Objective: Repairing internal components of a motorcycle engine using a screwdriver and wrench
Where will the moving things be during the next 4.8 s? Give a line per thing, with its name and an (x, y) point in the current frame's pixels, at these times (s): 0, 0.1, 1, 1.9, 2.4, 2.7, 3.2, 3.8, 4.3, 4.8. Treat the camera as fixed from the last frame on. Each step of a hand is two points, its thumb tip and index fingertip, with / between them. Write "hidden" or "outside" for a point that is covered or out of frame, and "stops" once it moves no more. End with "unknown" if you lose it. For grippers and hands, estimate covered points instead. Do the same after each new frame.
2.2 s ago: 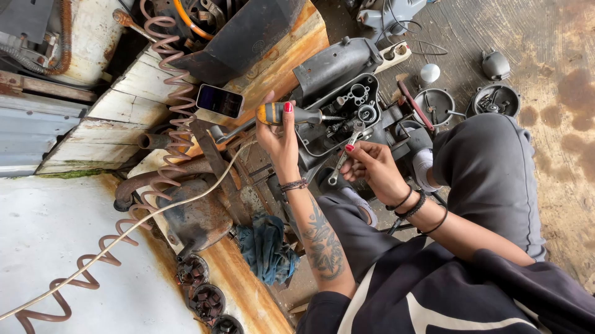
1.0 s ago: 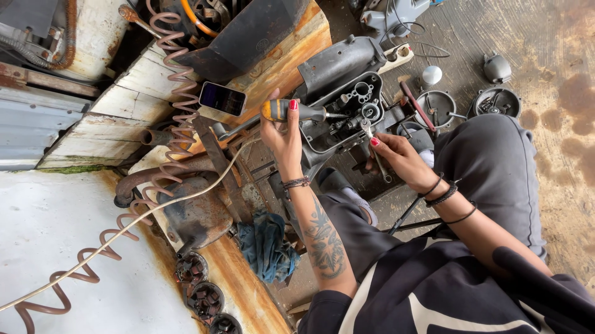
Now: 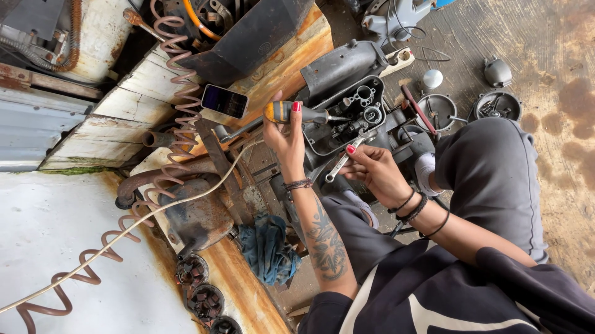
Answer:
silver combination wrench: (346, 158) (345, 156) (359, 156) (353, 164) (343, 153) (347, 152) (380, 144) (385, 142) (380, 121) (382, 120)
left hand: (296, 105)/(280, 94) (296, 105)/(279, 93) (298, 106)/(281, 93) (296, 104)/(279, 93) (296, 105)/(279, 94) (295, 106)/(279, 94) (296, 108)/(279, 96) (294, 108)/(278, 96) (295, 108)/(279, 96) (298, 108)/(268, 95)
right hand: (348, 149)/(347, 160) (346, 147)/(345, 159) (358, 145)/(354, 160) (351, 157)/(350, 167) (346, 141)/(346, 153) (348, 141)/(348, 156) (377, 139)/(383, 155) (379, 143)/(375, 149) (361, 132)/(369, 124) (369, 125)/(371, 116)

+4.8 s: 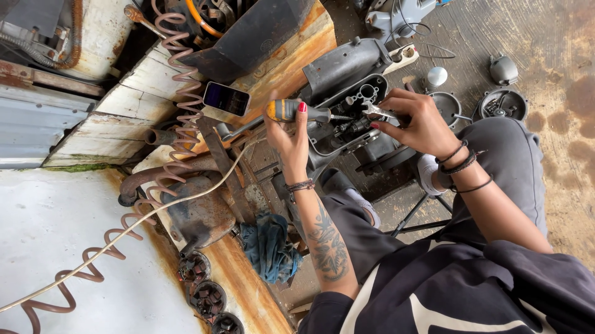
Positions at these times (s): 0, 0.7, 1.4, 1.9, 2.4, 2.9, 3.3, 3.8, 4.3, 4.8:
silver combination wrench: (387, 117) (375, 31) (400, 60) (376, 111) (396, 139) (413, 95) (405, 117) (382, 141) (387, 140) (388, 140)
left hand: (303, 104)/(272, 91) (368, 125)/(368, 119) (372, 120)/(366, 120) (341, 110)/(347, 105) (353, 109)/(359, 109) (355, 109)/(355, 108) (363, 119)/(368, 119) (363, 120)/(366, 120) (361, 123)/(364, 123) (360, 125)/(362, 125)
right hand: (374, 122)/(376, 113) (377, 35)/(368, 30) (406, 65)/(400, 60) (373, 122)/(376, 116) (394, 133)/(390, 132) (432, 89)/(432, 87) (419, 116)/(421, 115) (390, 147)/(387, 134) (392, 140)/(388, 132) (390, 138)/(384, 130)

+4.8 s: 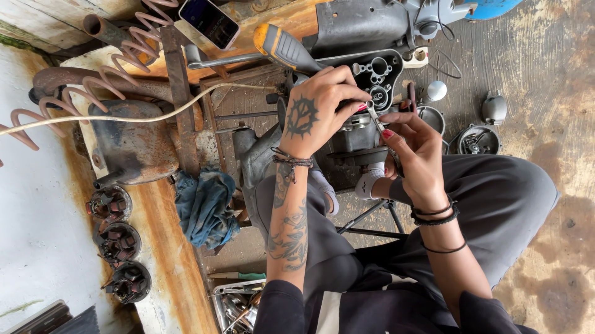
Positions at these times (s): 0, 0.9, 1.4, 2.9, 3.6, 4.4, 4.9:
grey and orange screwdriver: (297, 56) (297, 56) (297, 56) (297, 56) (346, 80) (390, 101) (393, 110)
silver combination wrench: (382, 132) (381, 128) (378, 129) (376, 137) (383, 137) (386, 151) (384, 148)
left hand: (362, 102)/(364, 102) (359, 104)/(365, 104) (362, 101)/(365, 99) (378, 132)/(380, 149) (389, 133)/(380, 159) (393, 140)/(388, 160) (394, 143)/(391, 158)
right hand: (385, 130)/(382, 120) (384, 133)/(379, 125) (381, 131)/(380, 111) (412, 182)/(416, 147) (347, 27)/(352, 35) (405, 119)/(404, 113) (408, 127)/(405, 116)

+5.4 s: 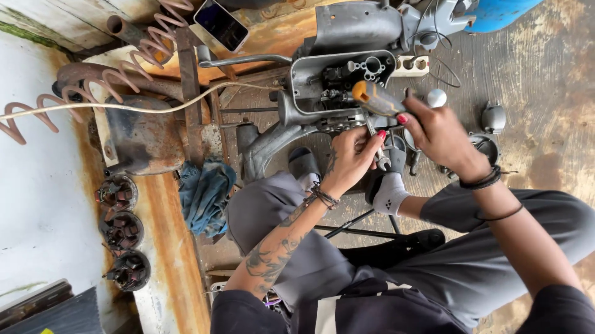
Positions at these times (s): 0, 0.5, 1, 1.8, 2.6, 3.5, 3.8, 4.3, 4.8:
grey and orange screwdriver: (388, 105) (407, 81) (353, 77) (293, 67) (293, 67) (292, 64) (290, 63) (293, 63) (295, 61)
silver combination wrench: (376, 139) (371, 130) (368, 128) (370, 128) (392, 113) (391, 100) (386, 92) (386, 96) (382, 89)
left hand: (386, 136)/(384, 152) (377, 132)/(382, 151) (383, 132)/(374, 156) (386, 136)/(373, 157) (315, 76)/(274, 52) (305, 69)/(290, 49) (304, 68)/(289, 49) (306, 67)/(289, 46) (307, 65)/(292, 43)
right hand: (401, 117)/(402, 114) (418, 96)/(410, 101) (362, 90)/(370, 66) (298, 47)/(295, 10) (411, 97)/(415, 92) (402, 94)/(406, 98) (400, 61)/(411, 76) (421, 53)/(414, 87) (405, 29)/(404, 64)

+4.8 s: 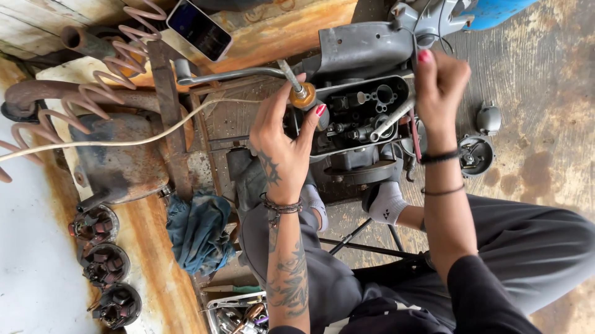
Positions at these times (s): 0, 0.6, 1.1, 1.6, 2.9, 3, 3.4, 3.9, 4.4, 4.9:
grey and orange screwdriver: (303, 96) (304, 96) (294, 118) (296, 108) stops
silver combination wrench: (395, 117) (365, 141) (330, 169) (407, 148) (412, 145) (409, 130) (389, 98) (399, 115) (409, 132) (357, 100)
left hand: (320, 104)/(301, 80) (317, 104)/(297, 83) (308, 122)/(301, 101) (310, 112)/(301, 97) (307, 117)/(297, 96) (306, 116)/(297, 96) (308, 114)/(297, 96) (308, 114)/(297, 101) stops
right hand: (425, 54)/(419, 89) (320, 72)/(331, 72) (309, 154)/(309, 149) (431, 159)/(434, 153) (451, 159)/(450, 153) (438, 132)/(439, 129) (397, 55)/(400, 50) (312, 162)/(312, 154) (446, 130)/(450, 129) (341, 83)/(355, 61)

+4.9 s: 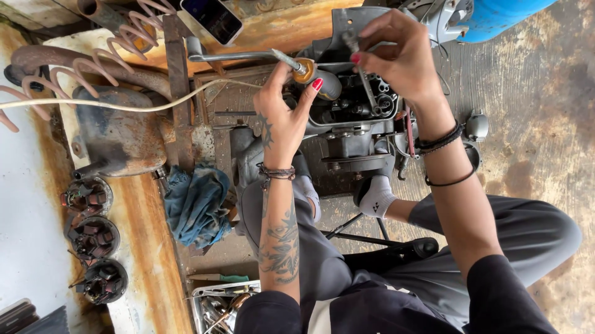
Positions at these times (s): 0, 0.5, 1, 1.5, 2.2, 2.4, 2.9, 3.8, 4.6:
silver combination wrench: (363, 76) (372, 127) (407, 106) (404, 103) (402, 106) (401, 105) (365, 53) (406, 111) (336, 136)
right hand: (350, 60)/(364, 39) (362, 156)/(348, 149) (426, 104)/(429, 95) (425, 96)/(421, 94) (418, 97)/(430, 100) (412, 90)/(414, 100) (363, 58)/(350, 31) (431, 99)/(442, 99) (333, 114)/(324, 114)

